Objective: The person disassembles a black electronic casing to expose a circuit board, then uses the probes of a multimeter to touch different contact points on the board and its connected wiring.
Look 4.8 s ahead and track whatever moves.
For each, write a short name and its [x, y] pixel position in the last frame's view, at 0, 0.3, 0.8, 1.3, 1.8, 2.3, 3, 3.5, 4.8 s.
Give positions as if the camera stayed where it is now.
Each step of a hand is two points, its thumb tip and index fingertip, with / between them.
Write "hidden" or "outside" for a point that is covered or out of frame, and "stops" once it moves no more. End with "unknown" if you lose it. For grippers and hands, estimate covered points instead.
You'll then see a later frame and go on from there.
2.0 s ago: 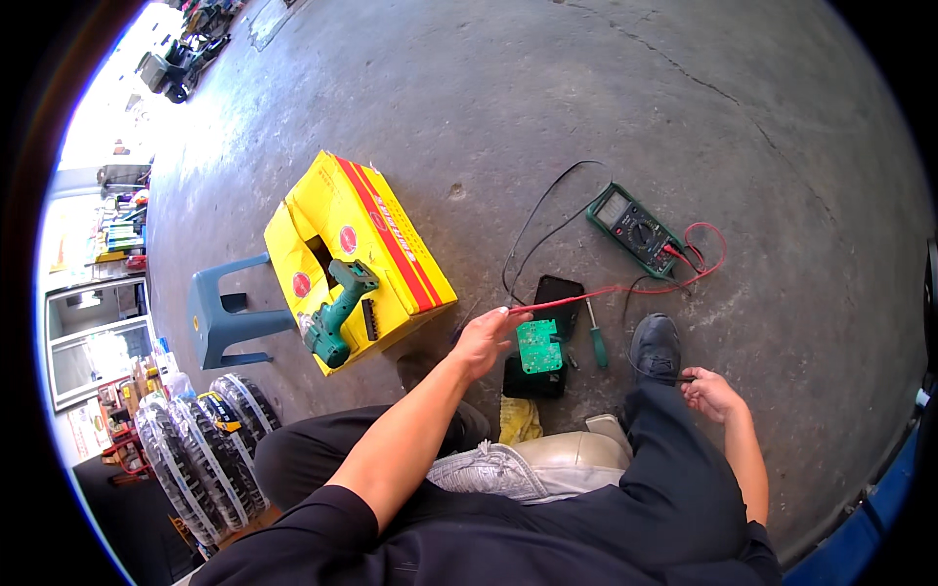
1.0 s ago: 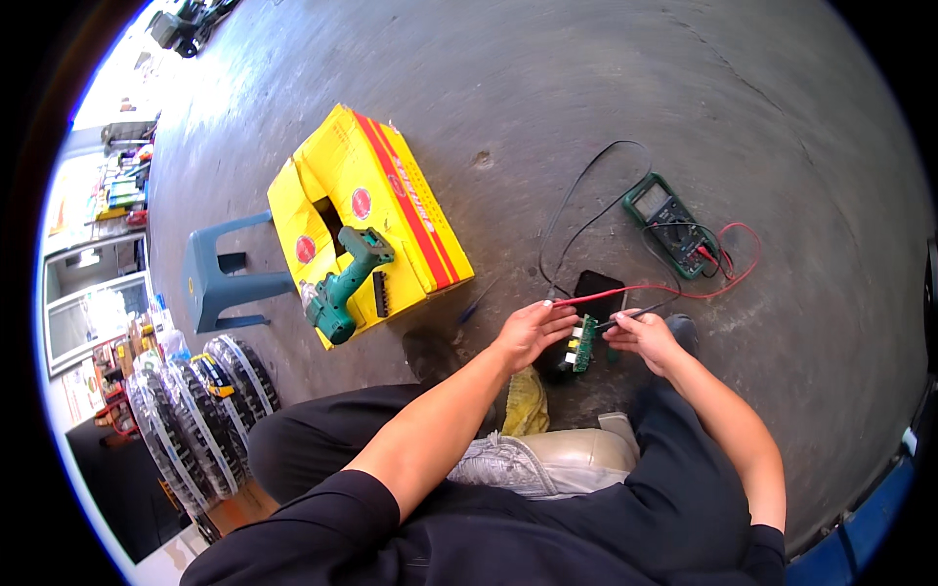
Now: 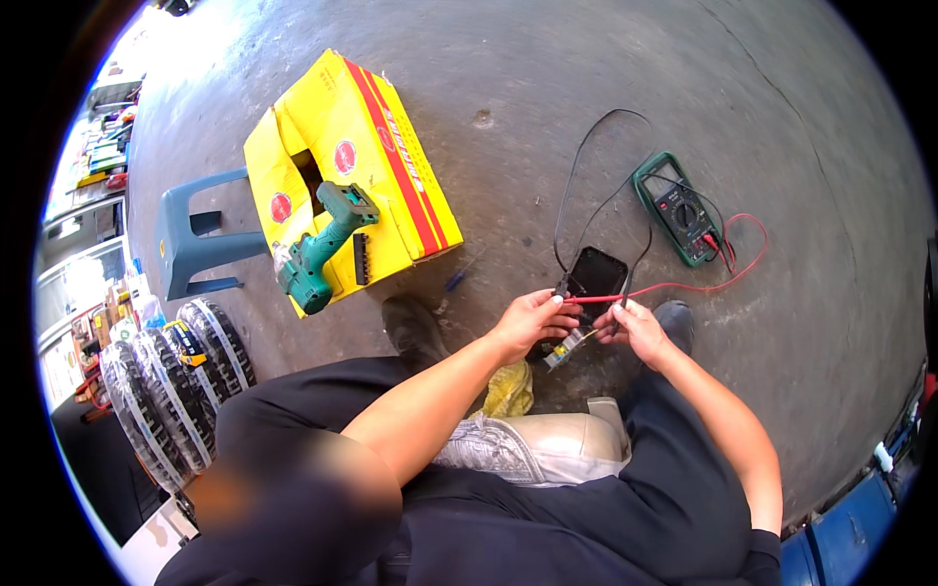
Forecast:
red multimeter probe: [592, 299] [588, 313] [587, 299] [585, 301] [570, 309] [568, 301] [564, 288] [578, 303] [625, 534]
black multimeter probe: [624, 293] [617, 299] [607, 309] [614, 314] [577, 265] [576, 260] [624, 343] [697, 344] outside
black power cord with plug: [563, 289] [564, 299] [557, 295] [555, 295] [560, 296] [565, 302] [526, 291] [527, 298] [523, 544]
green circuit board: [566, 347] [561, 356] [568, 349] [567, 354] [569, 361] [568, 369] [561, 368] [588, 429] outside
black plastic casing with wiring: [542, 350] hidden hidden hidden [574, 333] [575, 343] [573, 328] [608, 387] outside
left hand: [561, 297]/[573, 301] [562, 312]/[568, 306] [554, 308]/[549, 288] [551, 309]/[549, 288] [556, 312]/[552, 291] [563, 318]/[559, 294] [533, 311]/[530, 283] [531, 326]/[535, 286] [510, 557]/[537, 527]
right hand: [616, 306]/[605, 316] [606, 313]/[596, 325] [599, 312]/[584, 325] [600, 319]/[592, 329] [578, 276]/[562, 278] [570, 273]/[575, 294] [613, 349]/[598, 364] [677, 356]/[664, 362] outside

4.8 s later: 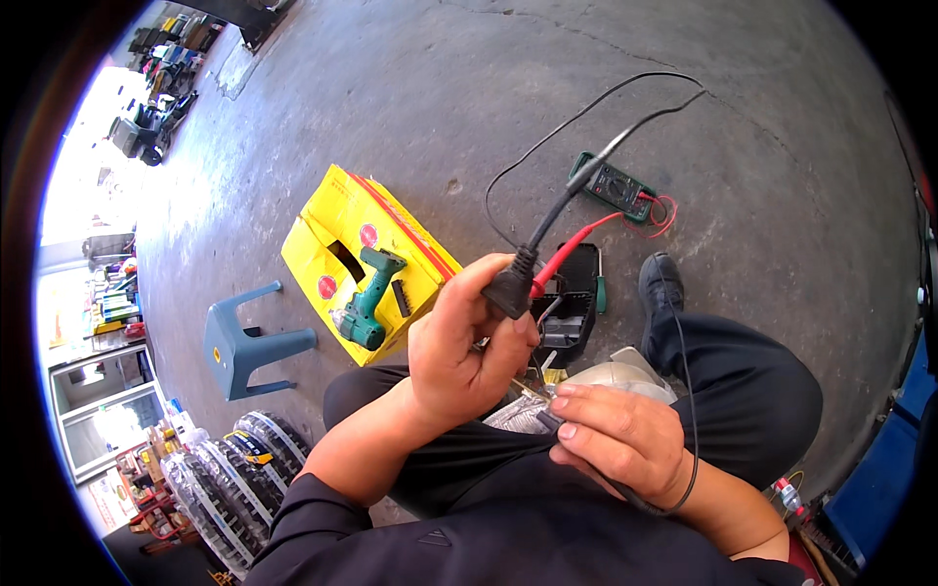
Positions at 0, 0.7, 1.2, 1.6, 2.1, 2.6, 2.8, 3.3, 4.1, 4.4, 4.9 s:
black power cord with plug: [511, 286] [529, 286] [529, 290] [530, 293] [532, 294] [534, 294] stops
left hand: [516, 314]/[506, 258] [521, 311]/[518, 259] [524, 313]/[520, 263] [528, 315]/[524, 264] unknown
right hand: [554, 451]/[570, 429] [560, 433]/[569, 419] stops

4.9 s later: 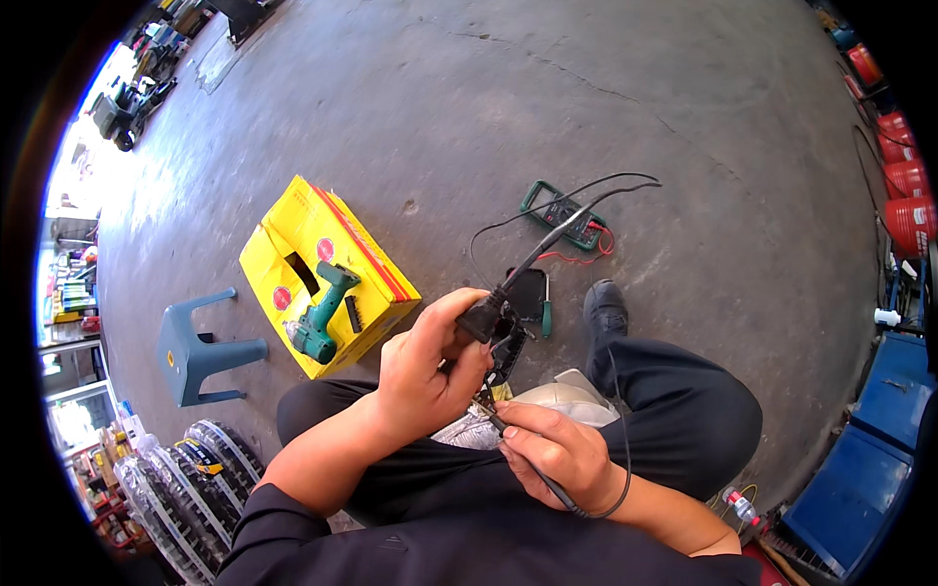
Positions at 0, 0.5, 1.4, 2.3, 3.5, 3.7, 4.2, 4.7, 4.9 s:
red multimeter probe: hidden [510, 274] [531, 308] hidden hidden hidden hidden hidden hidden
black multimeter probe: [538, 467] [536, 466] [656, 376] [575, 374] [591, 364] [583, 365] [593, 349] [596, 345] [597, 337]
black power cord with plug: [482, 315] [481, 316] [511, 343] [533, 352] [535, 348] [534, 351] [558, 352] stops
green circuit board: [485, 404] [485, 402] [497, 416] [506, 444] [498, 449] [498, 450] [515, 430] [520, 421] [517, 423]
black plastic casing with wiring: [506, 349] [506, 347] hidden hidden [508, 412] [501, 395] [483, 350] [514, 379] [523, 399]
left hand: [476, 339]/[477, 292] [474, 338]/[472, 292] [498, 365]/[506, 321] [520, 378]/[528, 332] [521, 376]/[535, 318] [523, 381]/[531, 313] [539, 376]/[537, 335] [535, 366]/[527, 339] [534, 358]/[526, 338]
right hand: [505, 444]/[513, 431] [503, 445]/[513, 432] [616, 374]/[604, 350] [544, 367]/[539, 342] [543, 369]/[547, 353] [543, 373]/[547, 353] [564, 350]/[545, 355] [565, 350]/[543, 359] [564, 343]/[547, 357]

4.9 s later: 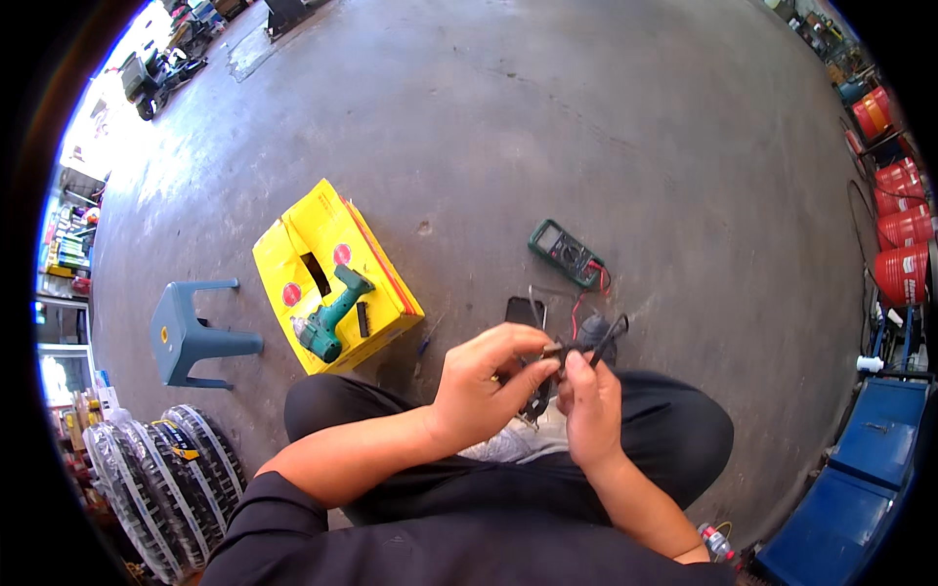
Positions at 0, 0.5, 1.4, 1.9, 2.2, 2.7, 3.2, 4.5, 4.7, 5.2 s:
red multimeter probe: hidden [563, 366] [558, 381] [553, 274] stops
black multimeter probe: [601, 350] [581, 380] [596, 368] [598, 415] [578, 439] [555, 446] [544, 441] [552, 444] [550, 441] [557, 443]
black power cord with plug: [564, 356] [535, 324] [531, 373] [504, 305] stops
green circuit board: [528, 419] [506, 409] [494, 429] [484, 373] stops
black plastic casing with wiring: [535, 398] [524, 379] [514, 416] [514, 356] stops
left hand: [547, 364]/[543, 346] [520, 339]/[516, 327] [532, 395]/[537, 371] [489, 292]/[487, 286] [492, 300]/[489, 288] [498, 308]/[492, 291] [495, 309]/[489, 293] [486, 300]/[484, 289] stops
right hand: [574, 353]/[556, 365] [552, 374]/[542, 370] [585, 367]/[591, 372] [602, 402]/[573, 393] [531, 431]/[550, 416] [514, 417]/[526, 407] [515, 416]/[523, 408] [515, 419]/[527, 411] [519, 416]/[527, 411] [527, 418]/[538, 412]

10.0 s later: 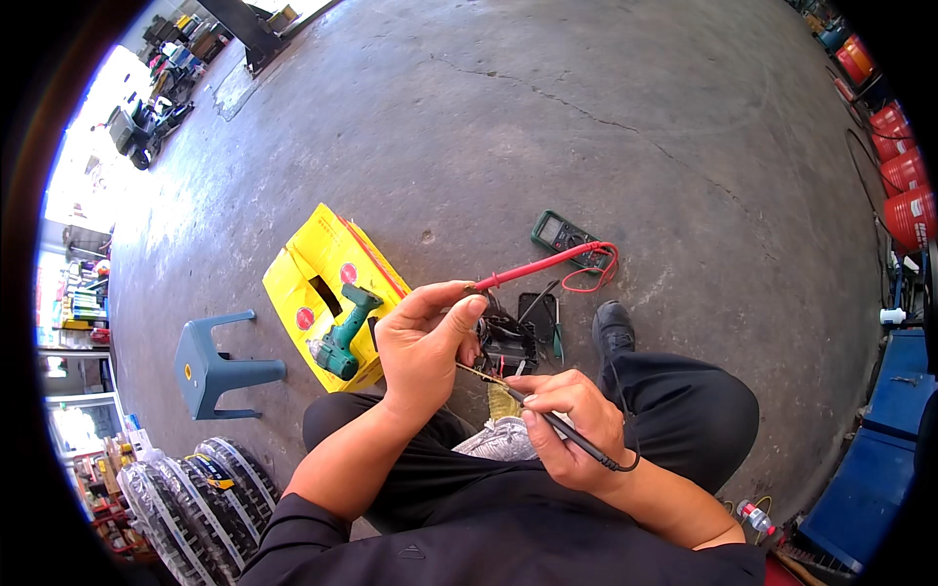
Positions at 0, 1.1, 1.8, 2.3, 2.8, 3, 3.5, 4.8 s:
red multimeter probe: [536, 265] [534, 265] [534, 265] [534, 264] [533, 264] [533, 264] [562, 300] [578, 308]
black multimeter probe: [564, 429] [563, 429] [564, 428] [562, 435] [560, 437] [560, 436] [595, 365] [586, 344]
black power cord with plug: [492, 306] [492, 305] [492, 304] [492, 304] [491, 304] [491, 303] [513, 331] [526, 337]
green circuit board: [482, 374] [481, 372] [480, 372] [480, 371] [478, 371] [478, 371] [488, 399] [495, 408]
black plastic casing with wiring: [507, 346] [507, 345] [507, 344] [507, 343] [506, 345] [506, 344] [511, 376] [521, 386]
right hand: [529, 409]/[537, 401] [528, 412]/[536, 402] [526, 412]/[536, 401] [520, 423]/[533, 407] [515, 423]/[529, 407] [515, 424]/[528, 406] [544, 368]/[562, 326] [516, 358]/[530, 305]

